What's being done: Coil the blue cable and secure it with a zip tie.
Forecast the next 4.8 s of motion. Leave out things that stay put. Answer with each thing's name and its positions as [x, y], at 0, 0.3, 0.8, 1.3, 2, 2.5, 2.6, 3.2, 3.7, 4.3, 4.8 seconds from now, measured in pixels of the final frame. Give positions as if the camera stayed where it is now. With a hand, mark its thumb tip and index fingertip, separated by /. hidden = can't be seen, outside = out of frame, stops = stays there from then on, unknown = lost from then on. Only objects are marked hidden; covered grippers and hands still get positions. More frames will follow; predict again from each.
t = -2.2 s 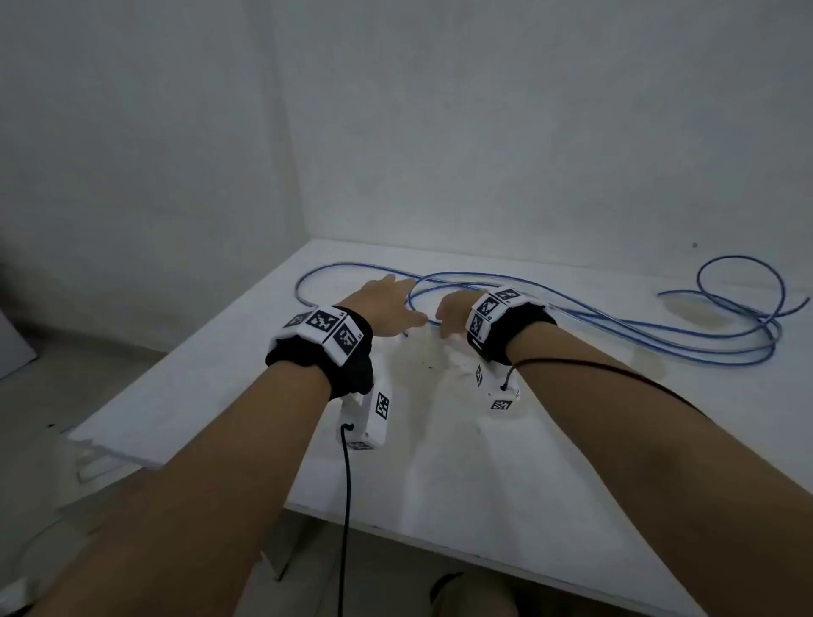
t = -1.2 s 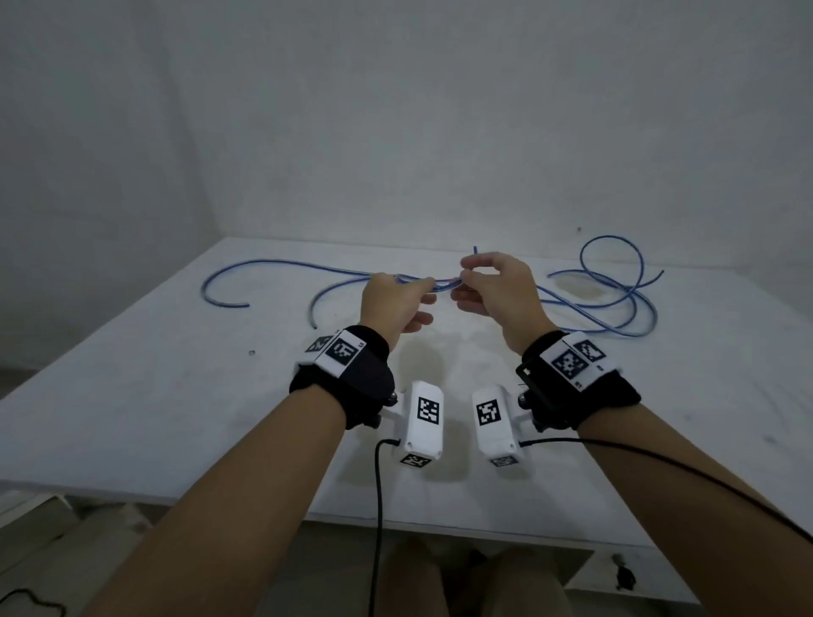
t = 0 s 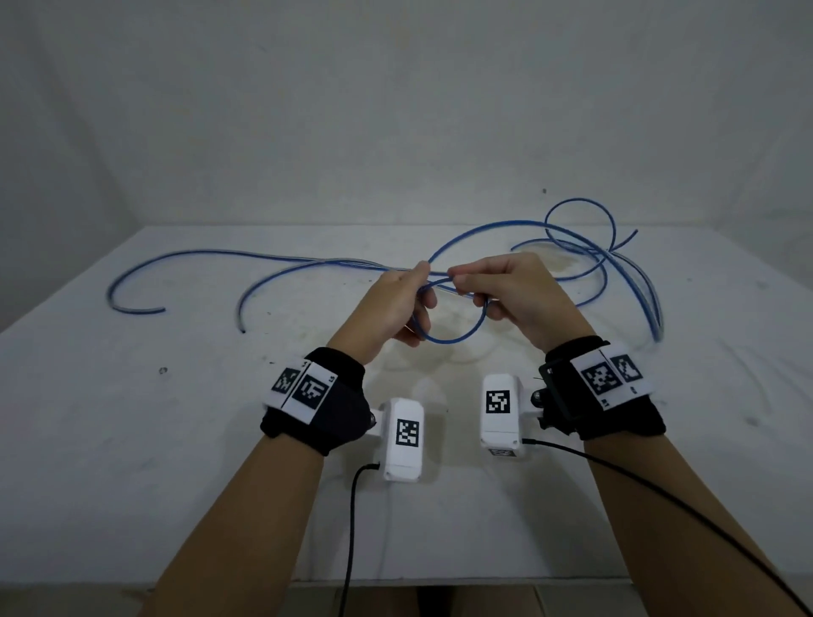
blue cable: [508, 224] [489, 225] [458, 278] [422, 268] [438, 298] [446, 295] [449, 301] [454, 288] [463, 278] [451, 273] [470, 281]
left hand: [426, 260]/[433, 302] [407, 267]/[415, 291] [405, 259]/[409, 280] [385, 259]/[395, 273] [406, 269]/[429, 277] [407, 268]/[431, 279] [415, 260]/[438, 280] [431, 226]/[448, 263] [429, 257]/[451, 267] [402, 229]/[407, 264] [420, 244]/[443, 273]
right hand: [458, 283]/[450, 276] [458, 273]/[450, 266] [447, 223]/[445, 240] [442, 247]/[427, 247] [437, 262]/[419, 263] [458, 260]/[442, 258] [453, 261]/[438, 261] [470, 239]/[452, 238] [498, 241]/[473, 222] [524, 245]/[491, 260] [510, 254]/[480, 256]

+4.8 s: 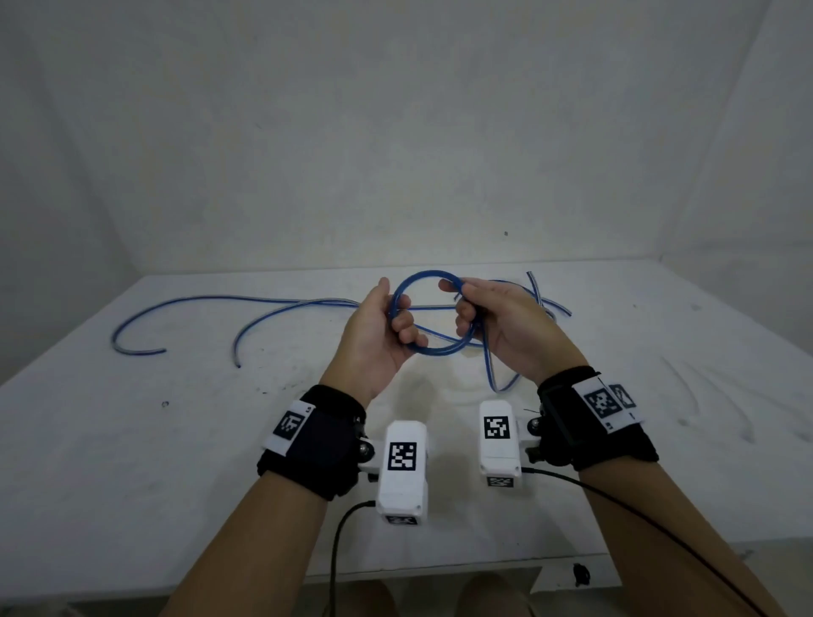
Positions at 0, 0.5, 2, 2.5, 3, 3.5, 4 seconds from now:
blue cable: [434, 312] [425, 308] [428, 323] [419, 316] [421, 313] [417, 314] [414, 310]
left hand: [390, 282]/[408, 305] [385, 280]/[396, 299] [390, 289]/[408, 307] [383, 275]/[398, 294] [386, 271]/[406, 291] [380, 276]/[403, 293] [375, 271]/[390, 295]
right hand: [463, 288]/[439, 290] [457, 289]/[450, 287] [445, 289]/[443, 287] [440, 282]/[440, 285] stops

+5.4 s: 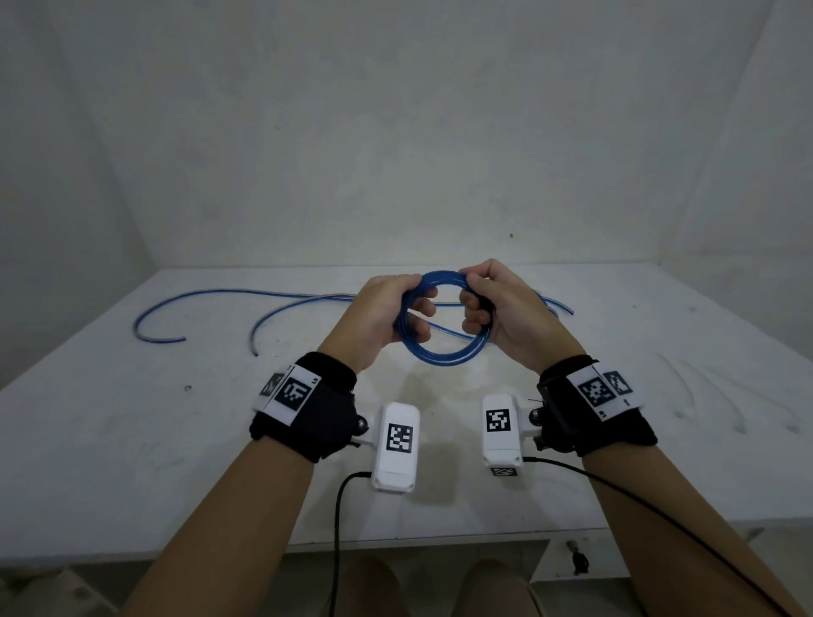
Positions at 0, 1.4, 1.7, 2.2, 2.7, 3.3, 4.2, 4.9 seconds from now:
blue cable: [445, 318] [658, 382] [660, 378] [637, 375] [520, 343] [450, 330] [453, 359] [450, 377]
white zip tie: [683, 384] hidden hidden [685, 340] [574, 284] [484, 296] [473, 311] [471, 327]
left hand: [416, 273]/[438, 298] [629, 333]/[646, 358] [631, 332]/[650, 356] [614, 326]/[629, 352] [497, 303]/[512, 324] [424, 291]/[435, 313] [441, 302]/[447, 308] [445, 320]/[459, 301]
right hand: [469, 279]/[463, 280] [727, 390]/[706, 389] [707, 404]/[677, 392] [675, 337]/[672, 345] [576, 260]/[567, 277] [491, 273]/[483, 288] [482, 278]/[468, 285] [471, 295]/[465, 287]

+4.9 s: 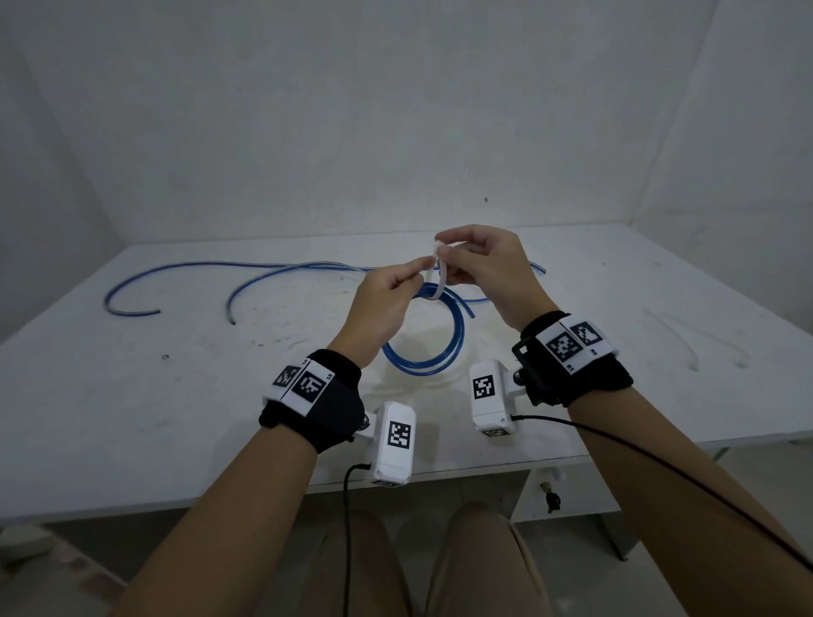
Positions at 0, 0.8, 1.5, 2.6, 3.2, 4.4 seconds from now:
blue cable: [423, 329] [419, 329] [424, 327] [431, 299] [421, 305] [436, 332]
white zip tie: [440, 277] [424, 296] [432, 274] [410, 269] hidden [440, 260]
left hand: [417, 274]/[430, 256] [432, 271]/[434, 264] [433, 268]/[436, 261] [414, 240]/[420, 257] [408, 249]/[417, 257] [433, 271]/[437, 293]
right hand: [441, 249]/[435, 242] [438, 268]/[434, 267] [441, 264]/[436, 270] [449, 246]/[443, 258] [433, 239]/[419, 248] [445, 226]/[436, 233]

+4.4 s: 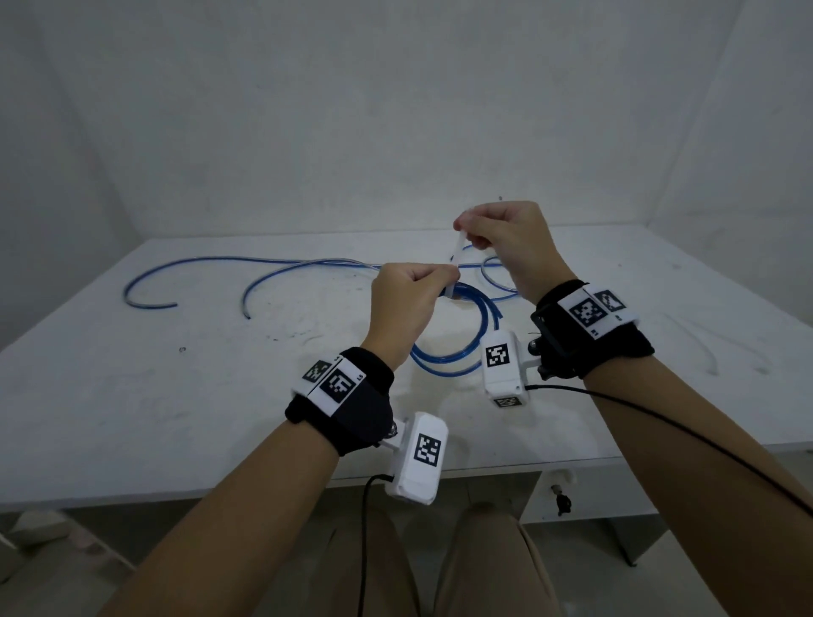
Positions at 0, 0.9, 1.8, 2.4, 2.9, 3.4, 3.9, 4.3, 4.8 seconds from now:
blue cable: [451, 331] [435, 320] [446, 321] [429, 292] [336, 295] [146, 349] [132, 360] [147, 360] [147, 360]
white zip tie: [456, 258] [432, 276] [439, 262] [414, 225] [329, 256] [151, 316] [145, 326] [149, 326] [154, 325]
blue cable: [321, 261] [321, 261] [321, 261] [321, 261] [321, 261] [321, 261] [330, 267] [372, 283] [328, 267]
left hand: [449, 269]/[452, 291] [433, 258]/[441, 264] [438, 263]/[443, 282] [416, 249]/[421, 256] [308, 283]/[302, 280] [138, 347]/[139, 351] [139, 323]/[139, 333] [193, 284]/[193, 304] [316, 279]/[321, 286]
right hand: [462, 224]/[453, 231] [443, 258]/[447, 278] [441, 232]/[431, 243] [453, 257]/[445, 245] [363, 271]/[374, 268] [180, 328]/[187, 327] [233, 315]/[242, 311] [245, 296]/[246, 305] [351, 257]/[347, 254]

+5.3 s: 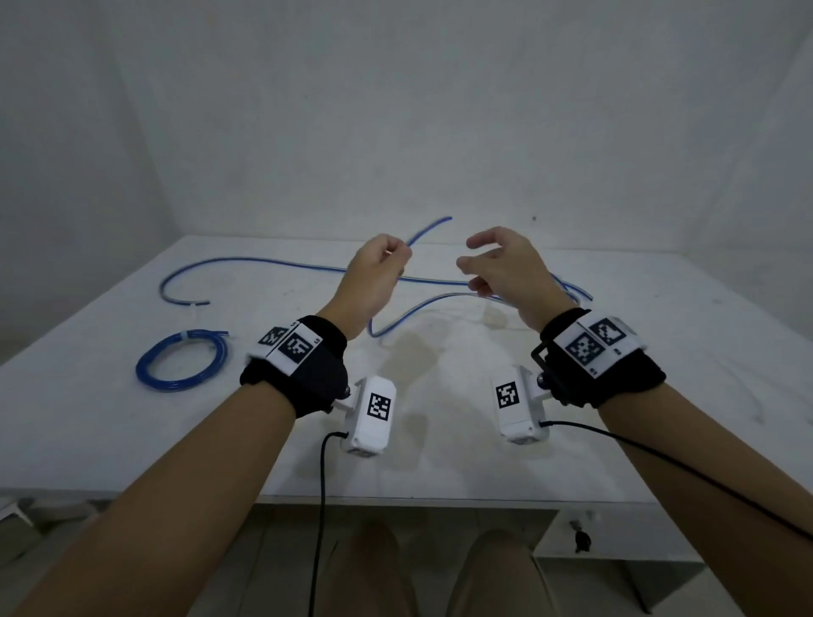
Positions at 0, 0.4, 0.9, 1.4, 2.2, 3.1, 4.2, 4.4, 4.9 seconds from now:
blue cable: [426, 303] [411, 296] [531, 234] [556, 208] [530, 197] [444, 332] [425, 319] [412, 324] [433, 309]
left hand: [405, 250]/[407, 259] [387, 230]/[393, 231] [384, 251]/[390, 253] [401, 261]/[411, 262] [424, 293]/[444, 296] [434, 286]/[449, 295] [431, 257]/[417, 283] [448, 270]/[431, 293] [420, 255]/[421, 278]
right hand: [462, 259]/[465, 248] [415, 295]/[409, 312] [453, 278]/[451, 278] [474, 275]/[476, 276] [489, 277]/[495, 274] [466, 289]/[456, 299] [462, 276]/[460, 267] [459, 274]/[461, 285] [475, 264]/[466, 288]

